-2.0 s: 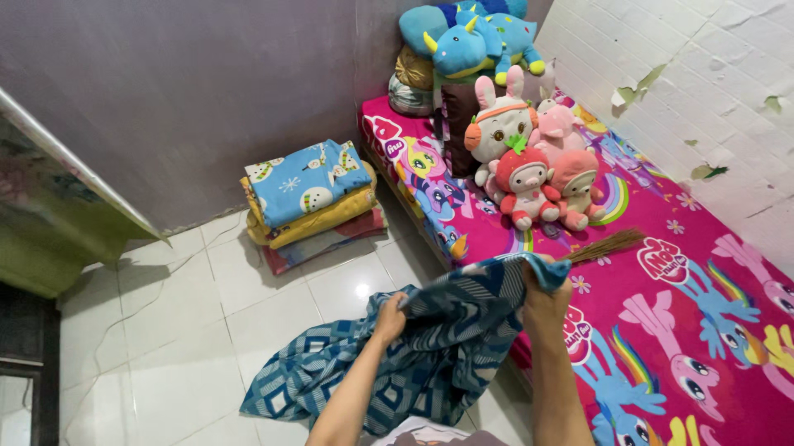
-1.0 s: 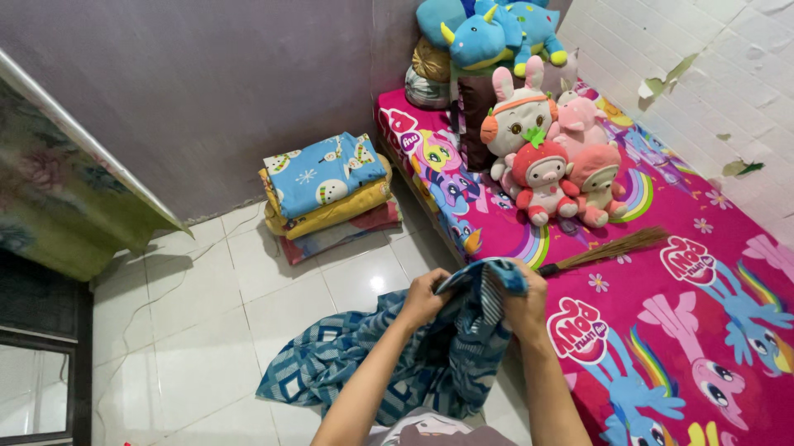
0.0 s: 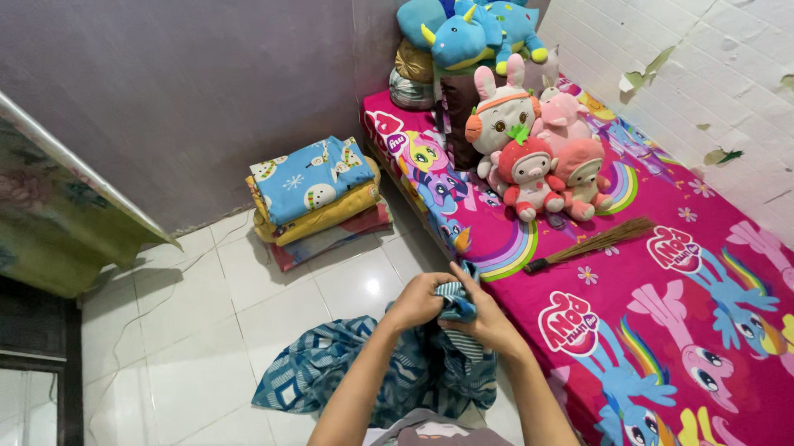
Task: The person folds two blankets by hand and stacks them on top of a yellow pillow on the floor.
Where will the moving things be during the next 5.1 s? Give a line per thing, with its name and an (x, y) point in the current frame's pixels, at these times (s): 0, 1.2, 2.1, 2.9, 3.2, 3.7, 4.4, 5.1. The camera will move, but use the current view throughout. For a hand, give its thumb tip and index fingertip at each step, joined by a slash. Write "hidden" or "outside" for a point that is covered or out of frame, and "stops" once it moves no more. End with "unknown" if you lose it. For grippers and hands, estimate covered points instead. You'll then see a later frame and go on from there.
blue geometric-patterned blanket: (416, 359) (447, 318) (421, 346) (452, 320) (437, 323) (421, 345) (445, 303) (428, 296)
left hand: (445, 299)/(458, 285) (407, 263)/(404, 267) (444, 289)/(448, 279) (418, 295)/(409, 289) (433, 247)/(430, 250) (441, 284)/(453, 280) (387, 272)/(384, 261) (342, 300)/(333, 297)
right hand: (441, 325)/(453, 261) (565, 243)/(575, 242) (454, 297)/(456, 273) (586, 247)/(597, 239) (505, 267)/(510, 255) (443, 317)/(440, 256) (525, 236)/(540, 225) (514, 194)/(526, 183)

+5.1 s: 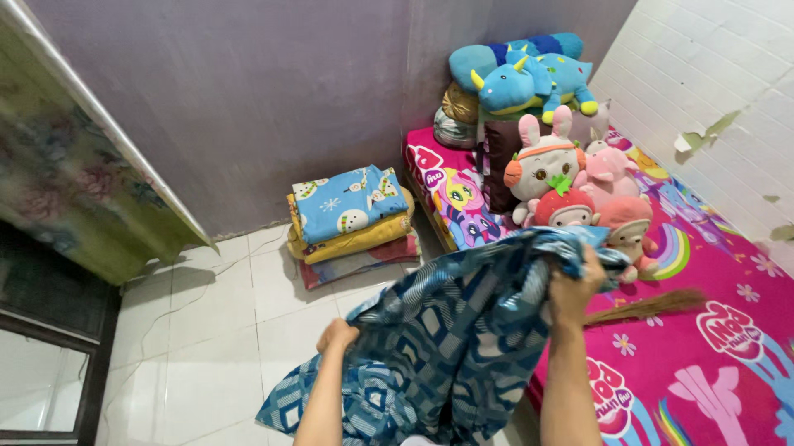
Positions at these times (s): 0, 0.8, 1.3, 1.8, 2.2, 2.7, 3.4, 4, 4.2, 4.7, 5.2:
blue geometric-patterned blanket: (447, 341) (410, 376) (408, 384) (412, 388) (410, 393) (418, 393) (412, 383) (455, 374) (448, 378) (415, 399) (413, 409)
left hand: (358, 330)/(350, 326) (421, 301)/(426, 303) (422, 318)/(424, 319) (430, 314)/(436, 316) (440, 323)/(437, 322) (472, 360)/(466, 350) (457, 359)/(453, 354) (432, 298)/(436, 294) (445, 297)/(447, 291) (457, 331)/(458, 325) (446, 335)/(449, 323)
right hand: (548, 249)/(561, 239) (432, 314)/(435, 312) (444, 322)/(447, 319) (444, 331)/(439, 323) (475, 311)/(468, 306) (558, 293)/(552, 290) (587, 313)/(582, 308) (670, 311)/(672, 310) (616, 314)/(624, 305) (459, 338)/(459, 324) (482, 321)/(479, 312)

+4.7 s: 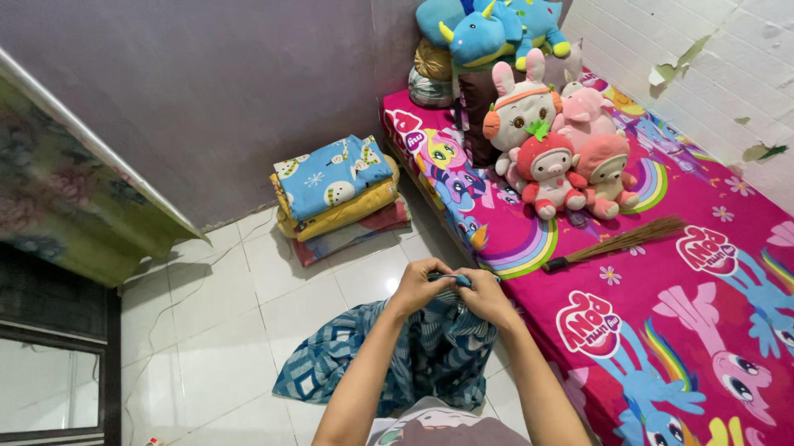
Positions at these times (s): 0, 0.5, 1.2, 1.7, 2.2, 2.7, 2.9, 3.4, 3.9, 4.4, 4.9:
blue geometric-patterned blanket: (416, 347) (413, 354) (458, 332) (478, 332) (452, 354) (462, 328) (460, 331) (456, 318) (431, 332) (470, 313) (496, 314)
left hand: (449, 279)/(450, 274) (439, 284)/(440, 272) (392, 269)/(391, 259) (426, 248)/(424, 237) (499, 288)/(502, 276) (420, 284)/(413, 277) (388, 260)/(387, 254) (408, 218)/(403, 202) (475, 260)/(472, 232) (449, 276)/(446, 260) (419, 292)/(413, 276)
right hand: (451, 286)/(450, 273) (471, 265)/(467, 258) (642, 267)/(638, 266) (667, 271)/(660, 288) (501, 289)/(504, 280) (591, 254)/(586, 248) (610, 249)/(608, 246) (565, 239)/(572, 244) (472, 259)/(480, 244) (587, 235)/(602, 229) (728, 257)/(757, 245)

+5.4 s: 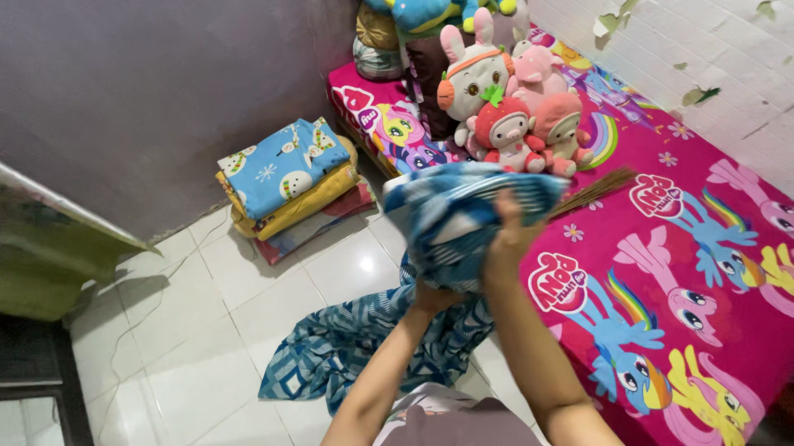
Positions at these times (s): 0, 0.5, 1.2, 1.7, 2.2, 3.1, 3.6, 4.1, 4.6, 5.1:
blue geometric-patterned blanket: (434, 273) (438, 264) (417, 305) (423, 291) (412, 269) (390, 300) (399, 321) (395, 309) (372, 323) (381, 321)
left hand: (469, 296)/(440, 246) (438, 240)/(451, 241) (394, 222)/(397, 229) (384, 316)/(373, 272) (411, 282)/(417, 265) (330, 262)/(346, 253) (408, 282)/(403, 274) (336, 263)/(340, 262) (350, 271)/(357, 270) (368, 259)/(376, 255)
right hand: (508, 201)/(512, 191) (519, 213)/(542, 189) (474, 239)/(452, 233) (502, 200)/(474, 195) (468, 148)/(450, 156) (434, 237)/(427, 236) (415, 278)/(419, 251) (508, 257)/(503, 255) (403, 287)/(392, 288) (430, 294)/(432, 286)

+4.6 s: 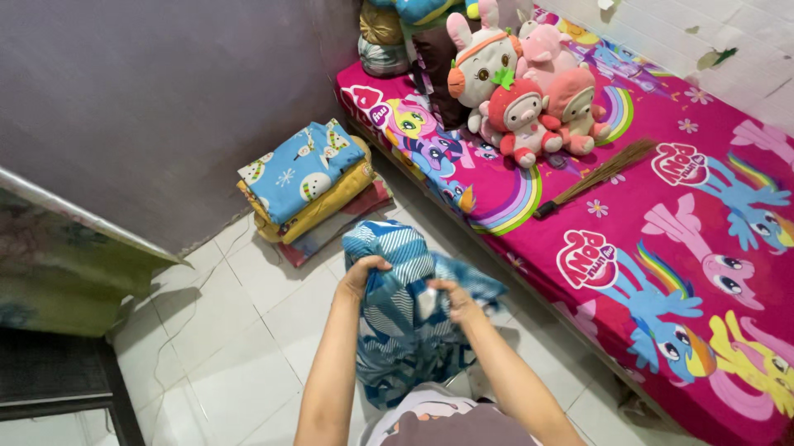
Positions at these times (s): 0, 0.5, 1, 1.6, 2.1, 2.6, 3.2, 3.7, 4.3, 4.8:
blue geometric-patterned blanket: (407, 310) (415, 306) (504, 276) (610, 264) (699, 249) outside (692, 199) (741, 200) (730, 176) (753, 175)
left hand: (381, 260)/(387, 259) (397, 246)/(404, 242) (391, 195)/(394, 187) (502, 190)/(490, 176) (602, 77)/(594, 76) outside (558, 208)/(535, 201) (670, 239)/(666, 224) (608, 188)/(609, 181) (628, 197)/(632, 194)
right hand: (434, 272)/(422, 274) (461, 276)/(462, 269) (658, 281)/(642, 263) outside outside outside (702, 290)/(711, 288) (648, 216)/(641, 218) (674, 173)/(702, 150) (669, 211)/(680, 211)

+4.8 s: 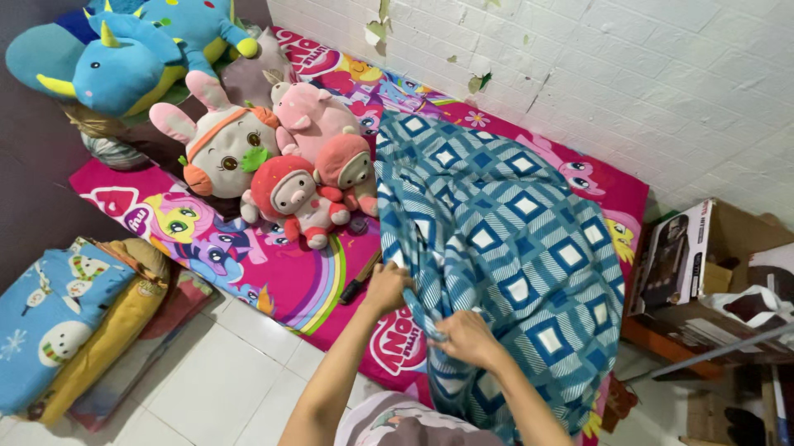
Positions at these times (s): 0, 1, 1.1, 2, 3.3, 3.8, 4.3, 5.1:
blue geometric-patterned blanket: (502, 260) (521, 278) (516, 279) (516, 275) (509, 279) (517, 271) (505, 271) (522, 280)
left hand: (407, 300)/(411, 294) (487, 335)/(463, 343) (489, 342)/(463, 340) (450, 306)/(444, 300) (439, 368)/(439, 366) (459, 377)/(458, 364) (442, 331)/(445, 327) (449, 305)/(441, 304)
right hand: (430, 340)/(442, 334) (459, 416)/(468, 402) (461, 418)/(471, 404) (473, 409)/(477, 395) (497, 177)/(500, 169) (416, 299)/(425, 269) (493, 225)/(490, 223) (479, 295)/(471, 287)

